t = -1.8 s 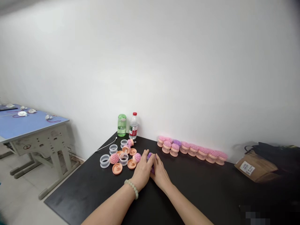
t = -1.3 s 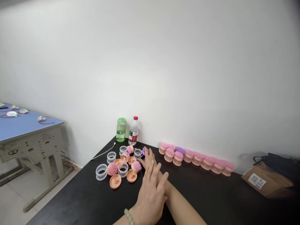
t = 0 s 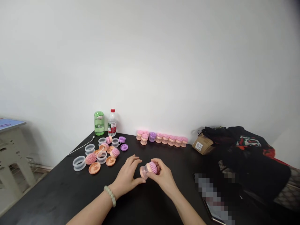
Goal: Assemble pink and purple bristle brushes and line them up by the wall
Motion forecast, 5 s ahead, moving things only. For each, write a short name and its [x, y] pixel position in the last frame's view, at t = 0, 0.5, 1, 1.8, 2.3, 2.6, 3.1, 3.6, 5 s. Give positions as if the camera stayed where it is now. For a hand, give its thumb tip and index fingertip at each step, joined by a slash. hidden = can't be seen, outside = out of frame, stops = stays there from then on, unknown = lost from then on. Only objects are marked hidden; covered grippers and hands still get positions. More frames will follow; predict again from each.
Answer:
pink bristle brush head: [152, 167] [152, 168] [154, 169] [152, 169] [153, 169] [153, 169] [152, 172] [150, 173] [150, 172]
clear plastic brush body: [146, 171] [146, 170] [148, 172] [145, 170] [146, 170] [145, 170] [144, 174] [143, 176] [142, 169]
peach round brush lid: [142, 173] [141, 171] [142, 173] [140, 170] [140, 170] [139, 171] [139, 175] [137, 178] hidden
left hand: [144, 180]/[143, 162] [147, 177]/[146, 166] [149, 180]/[147, 167] [147, 176]/[145, 166] [147, 176]/[146, 165] [146, 176]/[146, 165] [148, 182]/[147, 169] [146, 186]/[145, 173] [145, 166]/[140, 168]
right hand: [149, 172]/[150, 162] [153, 166]/[149, 161] [151, 168]/[148, 167] [151, 170]/[148, 164] [149, 174]/[148, 164] [149, 173]/[148, 165] [147, 179]/[148, 166] stops

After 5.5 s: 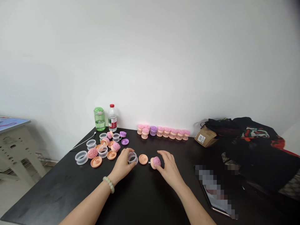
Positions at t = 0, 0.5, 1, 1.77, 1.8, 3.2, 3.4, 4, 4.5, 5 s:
pink bristle brush head: [156, 162] [152, 164] [134, 155] [127, 147] stops
clear plastic brush body: [133, 159] [131, 161] [126, 156] hidden hidden [121, 154] stops
peach round brush lid: [143, 159] [143, 159] [130, 153] [121, 145] [121, 145] hidden hidden hidden hidden hidden
pink bristle brush head: [145, 131] [145, 131] [145, 131] [144, 131] [144, 131] [150, 161] [149, 160] [149, 160] [148, 163] [148, 165]
peach round brush lid: [144, 137] [144, 137] [144, 137] [143, 137] [143, 137] [138, 165] [138, 165] [138, 164] [137, 166] [136, 168]
left hand: [135, 161]/[135, 153] [134, 168]/[136, 154] [122, 163]/[127, 151] [121, 159]/[132, 149] [122, 160]/[133, 149] [142, 169]/[141, 162] [141, 168]/[141, 161] [139, 167]/[140, 161] [143, 170]/[142, 161] [146, 170]/[144, 165]
right hand: [158, 164]/[156, 153] [150, 171]/[147, 153] [132, 164]/[129, 151] [146, 136]/[145, 129] [146, 135]/[145, 128] [144, 171]/[147, 151] [146, 164]/[145, 158] [147, 163]/[146, 155] [144, 169]/[146, 155] [146, 174]/[146, 154]

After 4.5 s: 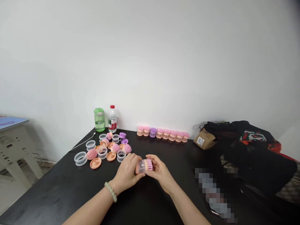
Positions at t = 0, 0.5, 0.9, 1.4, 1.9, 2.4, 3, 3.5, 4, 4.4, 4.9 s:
pink bristle brush head: [127, 148] [127, 148] [127, 148] [127, 148] [127, 148] [127, 148] [127, 148] [127, 148] [125, 141] stops
pink bristle brush head: [149, 164] [149, 167] [155, 161] [141, 155] [141, 155] [141, 155] [141, 155] [131, 156] [124, 147] [123, 149] [123, 149]
clear plastic brush body: [142, 166] [141, 169] [138, 161] [137, 161] [140, 165] [133, 160] [129, 168] [127, 167] [119, 155] stops
peach round brush lid: [137, 167] [136, 169] [137, 167] [142, 163] [146, 164] [149, 163] [123, 161] stops
purple round brush lid: [152, 136] [152, 136] [152, 136] [152, 136] [152, 136] [152, 136] [152, 136] [152, 136] [152, 136] [152, 136] [148, 143]
left hand: [143, 172]/[142, 162] [146, 172]/[144, 167] [138, 158]/[139, 157] [142, 167]/[137, 157] [145, 170]/[140, 163] [137, 161]/[134, 158] [129, 179]/[136, 159] [122, 167]/[126, 162] [111, 155]/[118, 152] [114, 152]/[123, 145] [124, 157]/[131, 150]
right hand: [144, 171]/[146, 157] [146, 176]/[147, 156] [151, 160]/[153, 154] [148, 164]/[148, 155] [143, 170]/[143, 163] [149, 170]/[147, 160] [142, 177]/[143, 153] [127, 177]/[129, 153] [117, 163]/[123, 144] [132, 152]/[136, 140] [150, 135]/[150, 129]

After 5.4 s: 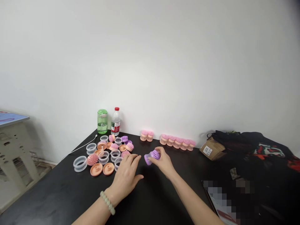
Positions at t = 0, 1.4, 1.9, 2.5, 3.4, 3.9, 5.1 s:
purple bristle brush head: [155, 155] [158, 177] [158, 177] [160, 177] [160, 179] [167, 174] hidden
clear plastic brush body: [150, 158] [149, 180] [150, 179] [151, 178] [151, 180] [147, 176] [148, 177]
purple round brush lid: [147, 160] [145, 181] [145, 180] [146, 178] [146, 179] [141, 181] [156, 180]
left hand: [138, 174]/[142, 157] [147, 185]/[148, 175] [149, 183]/[151, 174] [148, 185]/[149, 172] [150, 187]/[149, 174] [146, 167]/[148, 175] [154, 184]/[150, 168]
right hand: [150, 158]/[154, 151] [155, 178]/[153, 174] [155, 177]/[153, 174] [157, 178]/[154, 169] [155, 180]/[153, 174] [161, 182]/[161, 168] [155, 185]/[153, 174]

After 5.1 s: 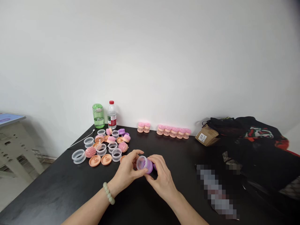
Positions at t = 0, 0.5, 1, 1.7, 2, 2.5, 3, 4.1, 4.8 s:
purple bristle brush head: hidden hidden hidden hidden [158, 164] [157, 165] [148, 168] [128, 145] [128, 145]
clear plastic brush body: [142, 164] [145, 168] [144, 164] [140, 163] [139, 161] [141, 166] [138, 169] [124, 154] [124, 154]
purple round brush lid: [149, 166] [148, 175] [150, 165] [149, 169] [169, 153] [165, 166] [155, 168] [134, 146] [134, 146]
pink bristle brush head: [147, 125] [147, 125] [147, 125] [147, 125] [147, 125] [147, 125] [147, 125] [146, 125] [147, 146]
peach round brush lid: [146, 131] [146, 131] [146, 131] [146, 131] [146, 131] [146, 131] [146, 131] [145, 130] [142, 154]
left hand: [148, 170]/[144, 156] [149, 162]/[145, 169] [151, 174]/[146, 160] [139, 151]/[141, 169] [142, 164]/[140, 158] [139, 171]/[145, 158] [143, 184]/[145, 161] [132, 167]/[143, 155] [139, 165]/[142, 151]
right hand: [149, 171]/[147, 161] [154, 169]/[147, 163] [150, 163]/[146, 157] [153, 171]/[144, 171] [164, 156]/[169, 151] [165, 175]/[158, 156] [150, 180]/[145, 160] [146, 130]/[145, 124] [145, 149]/[148, 142]

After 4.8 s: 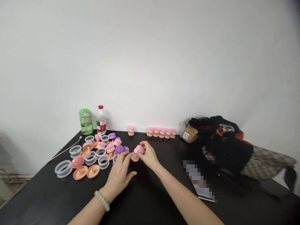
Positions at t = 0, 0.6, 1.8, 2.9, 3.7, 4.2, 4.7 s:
pink bristle brush head: [140, 149] [154, 160] [153, 165] [155, 158] [149, 165] [148, 169] [155, 162]
clear plastic brush body: [136, 154] [139, 164] [137, 165] [140, 158] [136, 165] [135, 169] hidden
peach round brush lid: [135, 157] [138, 167] [134, 165] [137, 175] [137, 178] stops
left hand: [132, 169]/[134, 155] [140, 172]/[136, 159] [136, 161]/[135, 160] [138, 174]/[136, 156] [136, 162]/[136, 165] [137, 163]/[133, 168] unknown
right hand: [137, 152]/[139, 145] [143, 165]/[144, 159] [137, 175]/[143, 154] [142, 164]/[147, 153] [139, 170]/[140, 157] [138, 174]/[139, 164] [148, 165]/[147, 158]

